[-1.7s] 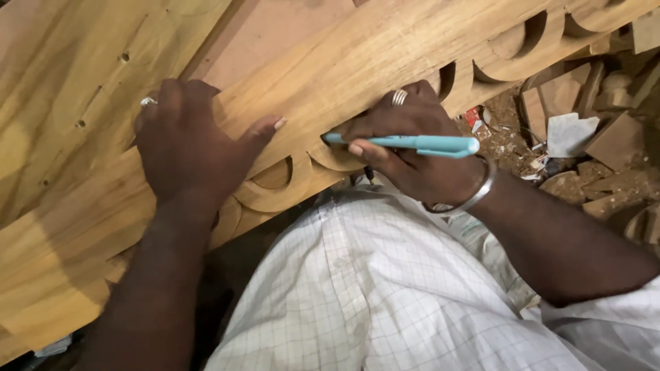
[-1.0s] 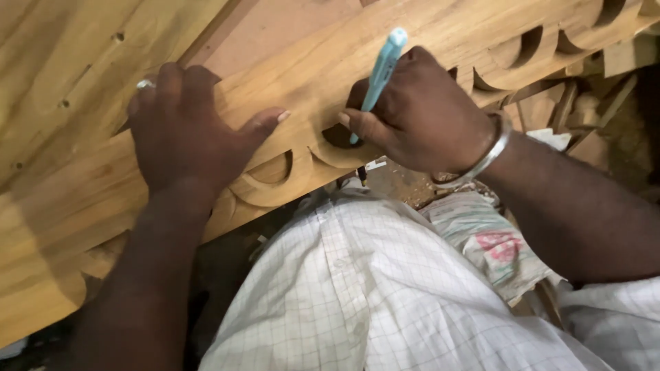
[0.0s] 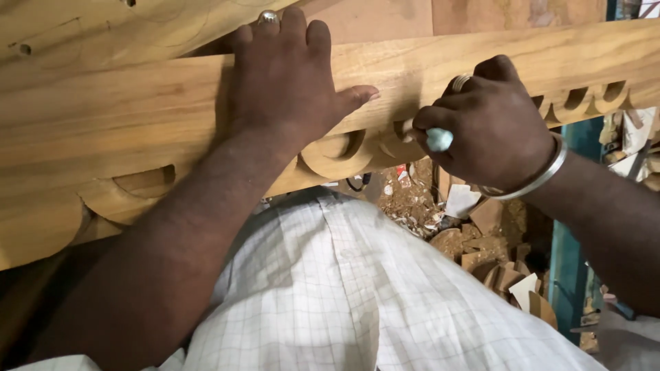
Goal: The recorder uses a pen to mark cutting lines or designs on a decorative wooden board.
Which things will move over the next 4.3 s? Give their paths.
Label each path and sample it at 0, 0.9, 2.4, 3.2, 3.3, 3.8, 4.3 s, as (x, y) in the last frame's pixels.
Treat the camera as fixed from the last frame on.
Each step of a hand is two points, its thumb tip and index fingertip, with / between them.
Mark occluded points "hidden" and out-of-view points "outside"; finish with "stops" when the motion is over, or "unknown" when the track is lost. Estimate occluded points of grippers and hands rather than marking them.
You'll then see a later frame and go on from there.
light blue pen: (433, 138) (475, 166) (460, 157) (549, 161) (542, 156) (541, 144) (545, 145)
left hand: (373, 94)/(309, 32) (372, 92)/(308, 29) (362, 83)/(304, 25) (431, 87)/(400, 18) (453, 88)/(428, 18) (447, 81)/(409, 32) (432, 84)/(394, 35)
right hand: (421, 140)/(417, 126) (434, 146)/(433, 143) (444, 134)/(437, 134) (525, 143)/(520, 132) (517, 140)/(513, 131) (513, 119)/(504, 120) (512, 116)/(489, 128)

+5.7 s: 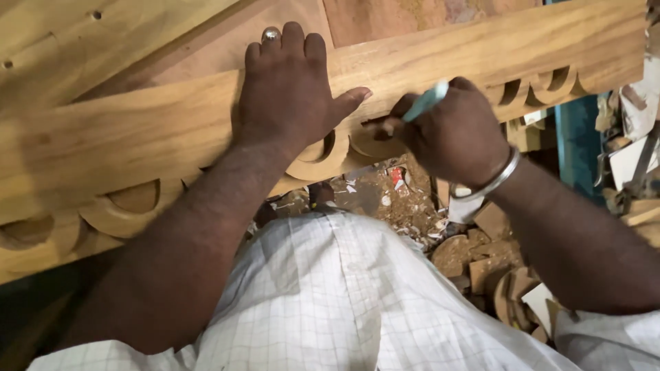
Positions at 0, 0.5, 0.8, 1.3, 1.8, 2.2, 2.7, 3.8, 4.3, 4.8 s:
light blue pen: (421, 106) (417, 80) (427, 89) (449, 110) (438, 130) (435, 137) (439, 135) (383, 152) (531, 133) (502, 135)
right hand: (394, 122)/(406, 122) (392, 109)/(404, 113) (388, 115)/(396, 119) (402, 121)/(400, 126) (402, 127)/(395, 130) (398, 131)/(390, 127) (402, 132)/(397, 129) (387, 135)/(393, 126) (488, 118)/(485, 115) (469, 124)/(465, 116)

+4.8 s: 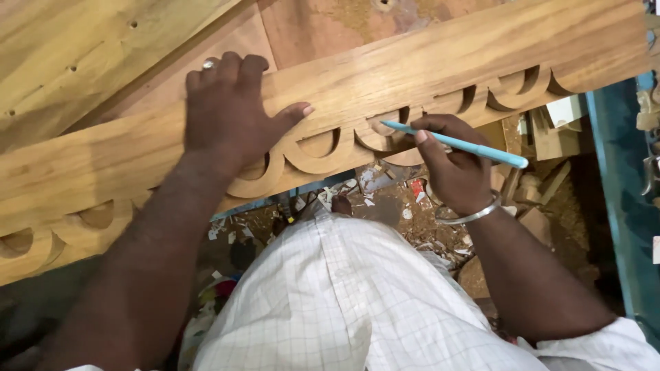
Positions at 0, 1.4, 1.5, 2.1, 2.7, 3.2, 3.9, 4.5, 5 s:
light blue pen: (455, 143) (451, 148) (444, 147) (431, 106) (442, 68) (447, 94) (441, 129) (442, 122) (420, 101)
left hand: (309, 113)/(262, 74) (363, 99)/(310, 70) (365, 98)/(311, 71) (369, 94)/(313, 67) (370, 91)/(314, 58) (367, 97)/(310, 69) (368, 97)/(313, 71) (362, 98)/(316, 67) (361, 98)/(319, 68)
right hand: (418, 133)/(417, 125) (416, 123)/(417, 127) (409, 129)/(414, 131) (403, 128)/(410, 121) (410, 99)/(419, 99) (406, 112)/(406, 117) (399, 134)/(397, 125) (405, 130)/(399, 126) (390, 121)/(404, 133)

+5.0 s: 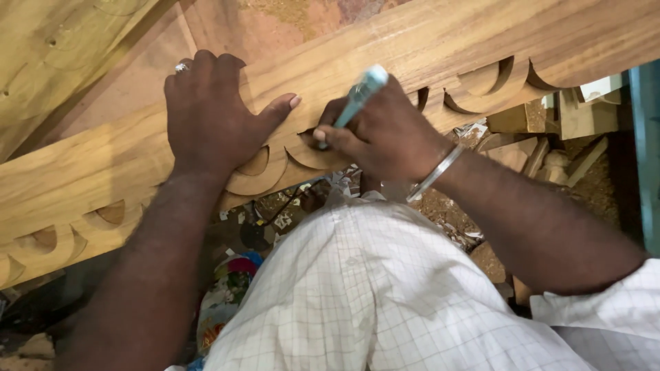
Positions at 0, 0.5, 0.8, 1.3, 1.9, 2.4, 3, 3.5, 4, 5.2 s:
light blue pen: (352, 107) (387, 67) (498, 100) (489, 110) (476, 100) (455, 81) (410, 71) (396, 75) (414, 94) (413, 162)
left hand: (293, 103)/(239, 74) (296, 105)/(239, 76) (301, 104)/(242, 82) (305, 108)/(244, 89) (302, 111)/(245, 85) (295, 110)/(248, 75) (292, 111)/(247, 75) (290, 113)/(236, 86) (289, 121)/(225, 101) (290, 123)/(229, 97)
right hand: (316, 133)/(340, 142) (346, 100)/(354, 101) (444, 103)/(445, 101) (452, 109)/(452, 114) (424, 104)/(420, 109) (406, 93)/(402, 104) (389, 97)/(415, 111) (392, 105)/(421, 101) (395, 117)/(401, 108) (375, 143)/(380, 143)

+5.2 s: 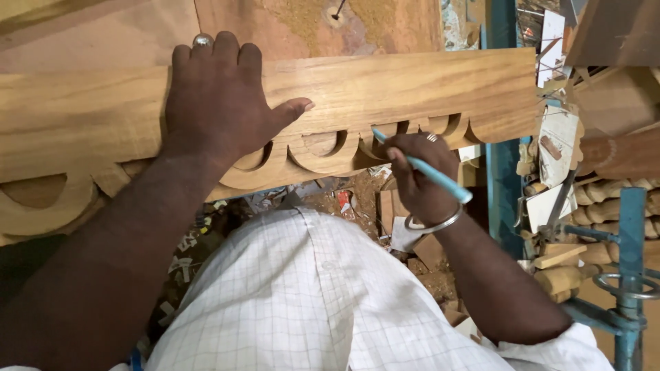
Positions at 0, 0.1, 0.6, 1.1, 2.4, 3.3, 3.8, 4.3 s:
light blue pen: (422, 166) (442, 155) (455, 141) (432, 142) (356, 151) (530, 173) (507, 150) (515, 142)
left hand: (305, 109)/(242, 66) (305, 109)/(244, 66) (302, 106)/(245, 64) (295, 98)/(242, 47) (306, 103)/(245, 58) (306, 102)/(246, 53) (295, 105)/(246, 57) (278, 101)/(243, 56)
right hand: (391, 143)/(390, 145) (410, 134)/(408, 137) (425, 129)/(419, 125) (408, 125)/(403, 122) (336, 142)/(335, 139) (501, 156)/(501, 149) (480, 136)/(474, 130) (495, 116)/(491, 120)

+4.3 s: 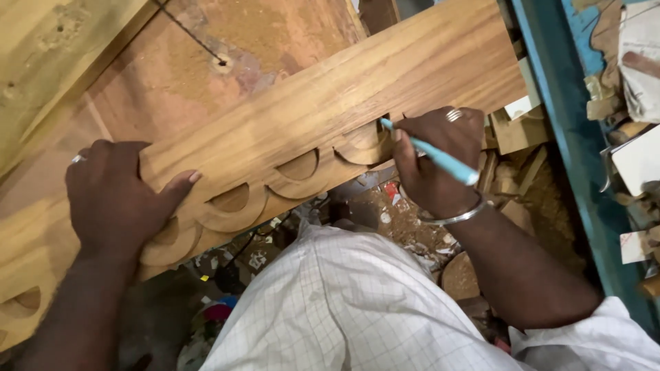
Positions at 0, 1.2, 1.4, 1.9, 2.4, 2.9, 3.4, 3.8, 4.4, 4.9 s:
light blue pen: (430, 151) (429, 139) (379, 179) (395, 138) (399, 91) (386, 92) (389, 96) (390, 107) (391, 120) (389, 131)
left hand: (193, 180)/(145, 158) (190, 190)/(141, 165) (190, 191)/(136, 165) (187, 192)/(132, 174) unknown
right hand: (395, 130)/(394, 135) (389, 121)/(392, 127) (345, 162)/(345, 163) (351, 135)/(357, 141) (376, 109)/(384, 111) (363, 110)/(380, 111) (363, 115)/(376, 115) (359, 124)/(371, 135) (353, 137)/(372, 152) (348, 137)/(348, 148)

